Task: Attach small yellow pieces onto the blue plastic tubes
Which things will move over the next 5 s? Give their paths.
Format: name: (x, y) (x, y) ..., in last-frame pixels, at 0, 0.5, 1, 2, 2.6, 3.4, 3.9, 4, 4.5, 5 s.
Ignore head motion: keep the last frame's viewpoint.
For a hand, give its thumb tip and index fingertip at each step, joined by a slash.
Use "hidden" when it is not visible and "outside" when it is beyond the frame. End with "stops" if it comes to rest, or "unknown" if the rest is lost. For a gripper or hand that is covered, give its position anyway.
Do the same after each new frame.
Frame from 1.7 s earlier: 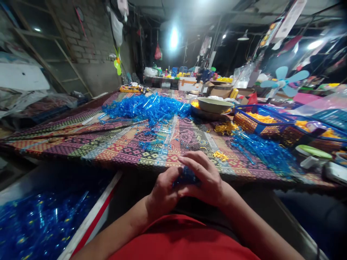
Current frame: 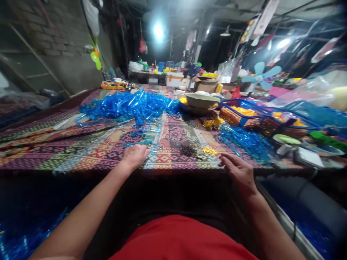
translucent blue plastic tube: hidden hidden (124, 150) (166, 159) (173, 165) (170, 165) (166, 163) (165, 163) (164, 161) (153, 154)
small yellow plastic piece: hidden hidden hidden hidden (179, 158) (172, 167) (168, 165) (167, 165) (166, 164) (155, 154)
left hand: (150, 150)/(145, 153) (142, 147)/(138, 151) (133, 148)/(124, 143) (168, 156)/(165, 149) (177, 168)/(175, 159) (176, 172)/(177, 168) (170, 167)/(171, 169) (169, 167)/(171, 169) (166, 163)/(168, 169) (156, 155)/(157, 160)
right hand: (221, 158)/(219, 155) (210, 151)/(208, 153) (206, 152)/(204, 154) unknown

